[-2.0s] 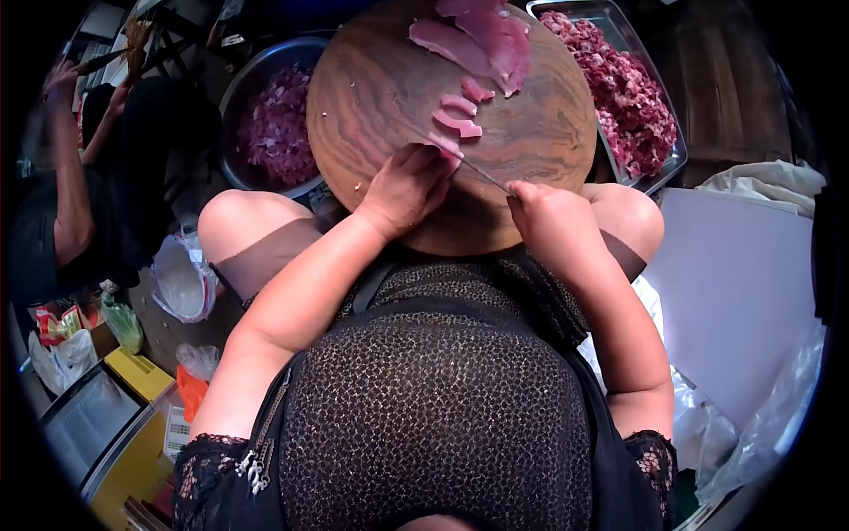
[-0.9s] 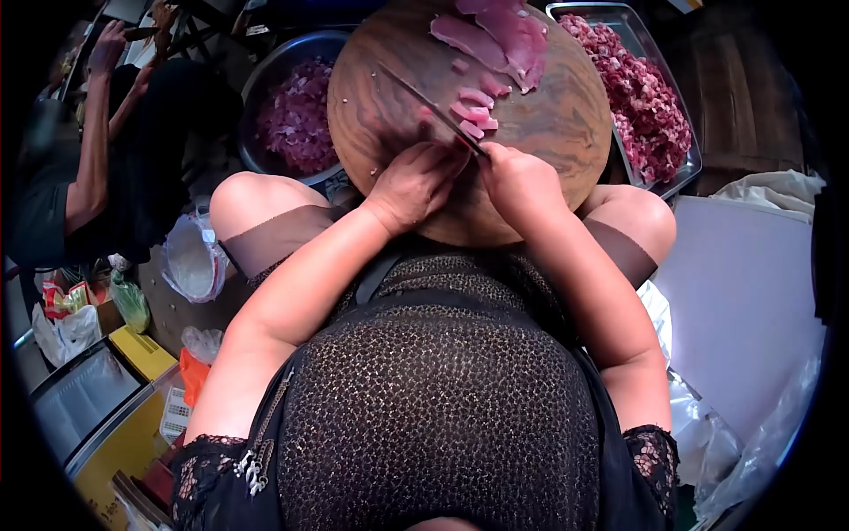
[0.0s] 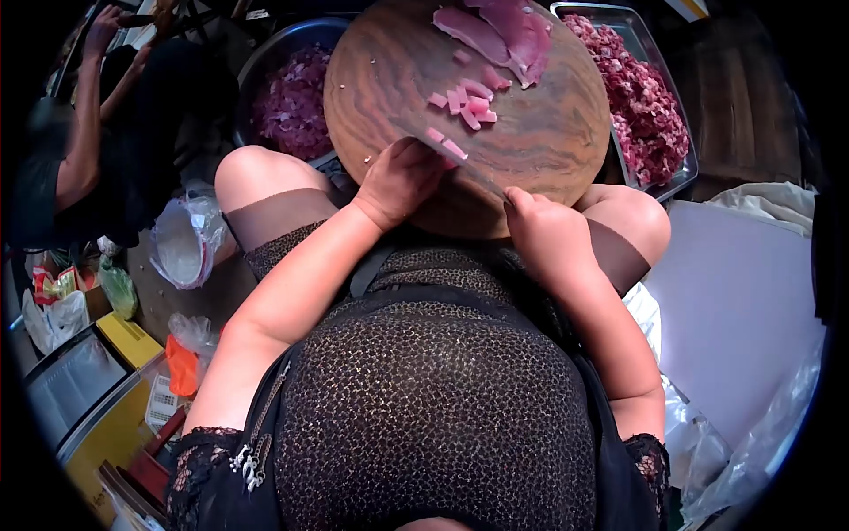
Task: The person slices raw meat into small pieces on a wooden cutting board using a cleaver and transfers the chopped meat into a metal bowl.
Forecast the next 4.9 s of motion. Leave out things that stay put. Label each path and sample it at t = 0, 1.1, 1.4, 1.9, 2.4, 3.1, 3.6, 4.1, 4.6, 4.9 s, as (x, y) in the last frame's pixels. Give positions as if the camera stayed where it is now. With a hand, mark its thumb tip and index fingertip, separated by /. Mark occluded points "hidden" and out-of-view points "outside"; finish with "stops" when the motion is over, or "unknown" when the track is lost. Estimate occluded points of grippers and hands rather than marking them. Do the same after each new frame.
cleaver with wooden handle: (458, 163) (419, 144) (437, 150) (426, 103) (414, 154) (611, 68) (632, 62) (591, 69) (457, 144) (426, 136)
raw meat slice: (471, 35) (471, 35) (471, 35) (471, 35) (471, 35) (471, 35) (463, 24) (462, 28) (421, 132) (421, 135)
pile of diced meat: (468, 102) (468, 102) (468, 102) (468, 102) (468, 102) (494, 109) (531, 114) stops
left hand: (433, 174)/(451, 154) (430, 174)/(445, 157) (418, 177)/(438, 161) (405, 174)/(411, 157) (417, 181)/(433, 173) (513, 105)/(498, 66) (499, 52)/(497, 33) (447, 13)/outside (389, 103)/(381, 100) (387, 101)/(383, 103)
right hand: (517, 209)/(521, 209) (479, 177)/(482, 177) (499, 199)/(503, 200) (469, 159)/(478, 162) (472, 202)/(477, 205) (614, 116)/(614, 131) (628, 100)/(625, 111) (593, 116)/(596, 133) (510, 207)/(512, 196) (480, 195)/(487, 184)

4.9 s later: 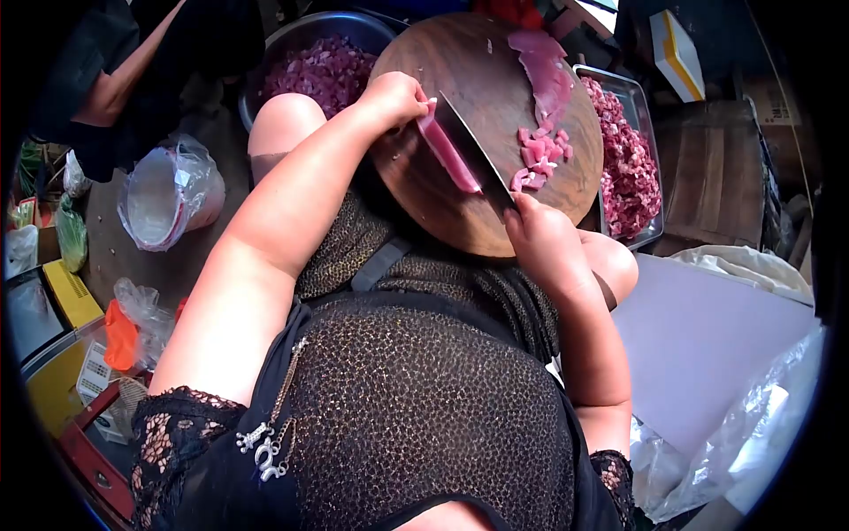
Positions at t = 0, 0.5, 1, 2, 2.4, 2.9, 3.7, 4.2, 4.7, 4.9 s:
cleaver with wooden handle: (474, 150) (484, 169) (544, 198) (562, 188) (566, 175) (521, 157) (514, 159) (510, 163) (513, 174) (505, 165)
raw meat slice: (447, 150) (445, 148) (474, 150) (527, 132) (484, 160) (499, 151) (493, 159) (494, 154) (487, 158) (486, 158)
left hand: (428, 110)/(422, 111) (427, 113)/(420, 111) (482, 107)/(474, 107) (499, 119)/(497, 89) (463, 165)/(469, 155) (498, 164)/(523, 154) (489, 175)/(507, 164) (493, 168)/(509, 157) (479, 174)/(495, 161) (489, 172)/(500, 161)
right hand: (510, 212)/(513, 204) (520, 229)/(531, 238) (558, 245)/(557, 254) (566, 226)/(565, 240) (573, 234)/(571, 227) (553, 212)/(555, 211) (544, 206)/(544, 205) (548, 218)/(548, 218) (542, 214)/(541, 211) (538, 215)/(537, 217)

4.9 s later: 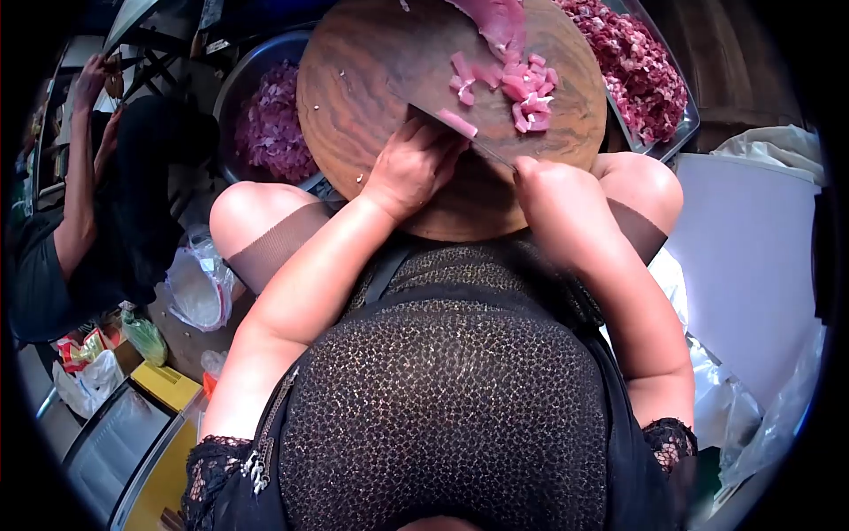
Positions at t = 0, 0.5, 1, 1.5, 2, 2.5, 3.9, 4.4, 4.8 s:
cleaver with wooden handle: (464, 139) (466, 152) (446, 134) (426, 109) (409, 112) (399, 141) (391, 119) (374, 150) (517, 96)
raw meat slice: (444, 138) (440, 146) (435, 147) (429, 152) (426, 161) hidden (405, 183) hidden hidden
left hand: (455, 151)/(461, 135) (449, 155)/(457, 141) (435, 170)/(443, 149) (435, 174)/(444, 151) (431, 181)/(437, 164) (423, 182)/(432, 164) (401, 193)/(408, 180) (400, 197)/(412, 185) (411, 92)/(392, 49)
right hand: (526, 182)/(527, 184) (522, 193)/(526, 192) (510, 182)/(516, 179) (486, 158)/(493, 156) (469, 155)/(472, 153) (461, 178)/(473, 177) (448, 175)/(458, 167) (433, 199)/(444, 194) (555, 152)/(551, 156)

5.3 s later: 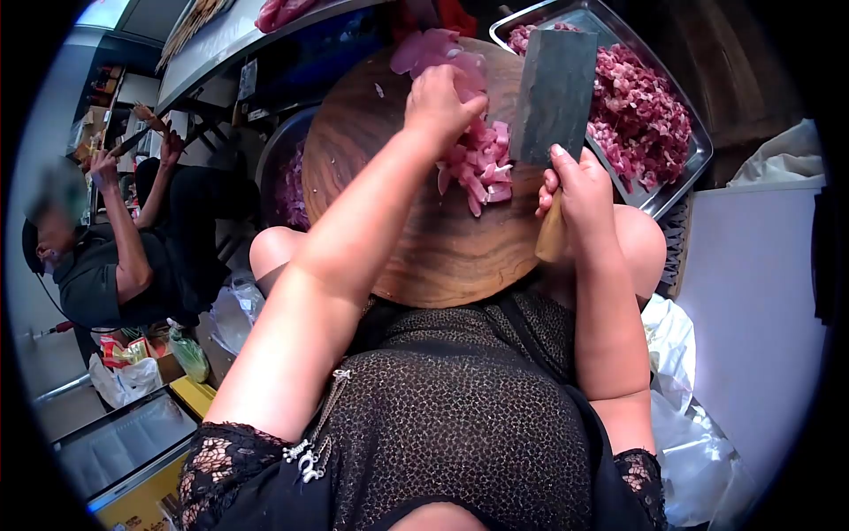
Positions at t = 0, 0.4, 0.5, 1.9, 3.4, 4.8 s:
cleaver with wooden handle: (554, 98) (488, 146) (445, 213) (430, 264) (433, 228) (391, 194)
raw meat slice: (462, 76) (402, 77) (368, 82) (398, 219) (420, 207) (412, 220)
left hand: (476, 97)/(462, 80) (390, 75)/(397, 66) (354, 77)/(368, 63) (352, 208)/(351, 196) (421, 231)/(426, 216) (414, 247)/(417, 227)
right hand: (553, 145)/(552, 153) (519, 200)/(520, 206) (486, 251)/(491, 257) (494, 297)/(512, 307) (475, 272)/(476, 255) (442, 232)/(446, 226)

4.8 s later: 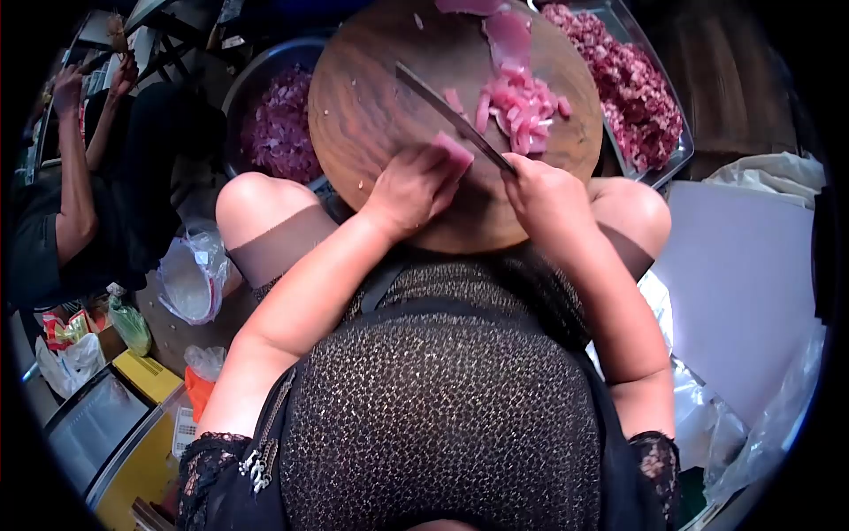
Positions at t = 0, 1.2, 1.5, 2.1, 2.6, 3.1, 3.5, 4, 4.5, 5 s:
cleaver with wooden handle: (454, 119) (482, 184) (488, 200) hidden hidden (396, 146) (430, 202) (429, 203) (407, 155) (380, 181)
raw meat slice: (448, 157) hidden hidden hidden hidden (425, 196) (415, 200) (416, 201) (410, 206) hidden
left hand: (450, 185)/(459, 163) (439, 201)/(447, 178) (443, 197)/(452, 173) (434, 202)/(444, 182) (423, 211)/(433, 194) (424, 215)/(441, 197) (417, 216)/(433, 197) (413, 217)/(431, 203) (396, 212)/(401, 199) (407, 217)/(420, 208)
right hand: (511, 168)/(511, 164) (497, 185)/(497, 173) (509, 221)/(515, 218) (511, 233)/(515, 229) (507, 230)/(507, 219) (455, 185)/(454, 178) (503, 245)/(504, 243) (495, 234)/(495, 231) (467, 205)/(474, 203) (444, 214)/(456, 211)

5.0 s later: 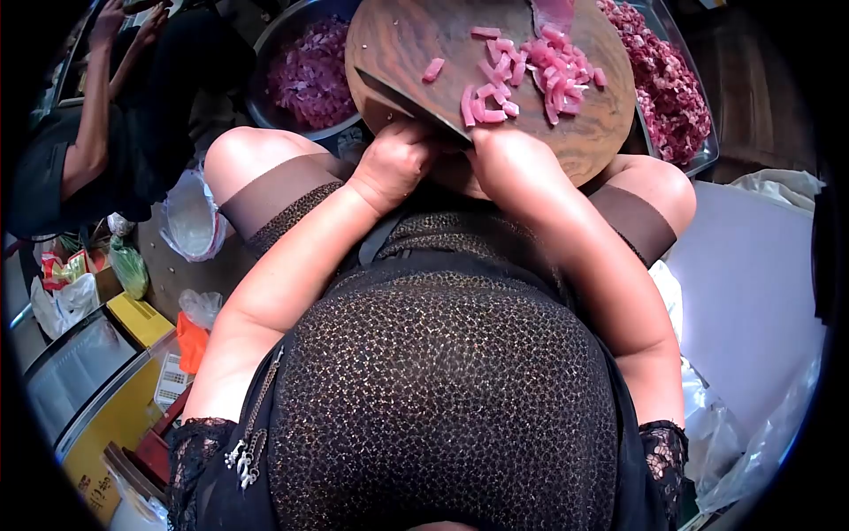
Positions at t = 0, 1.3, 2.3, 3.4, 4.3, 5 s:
cleaver with wooden handle: (414, 109) (629, 50) (545, 83) (466, 106) (442, 81) (551, 85)
raw meat slice: (553, 13) (553, 6) (473, 95) (456, 116) (398, 145) (477, 107)
left hand: (436, 150)/(450, 143) (539, 1)/outside (486, 83)/(482, 66) (406, 96)/(407, 76) (405, 125)/(399, 112) (455, 165)/(462, 159)
right hand: (475, 150)/(487, 151) (621, 93)/(618, 103) (576, 131)/(570, 135) (541, 134)/(555, 136) (492, 115)/(501, 122) (584, 144)/(581, 133)

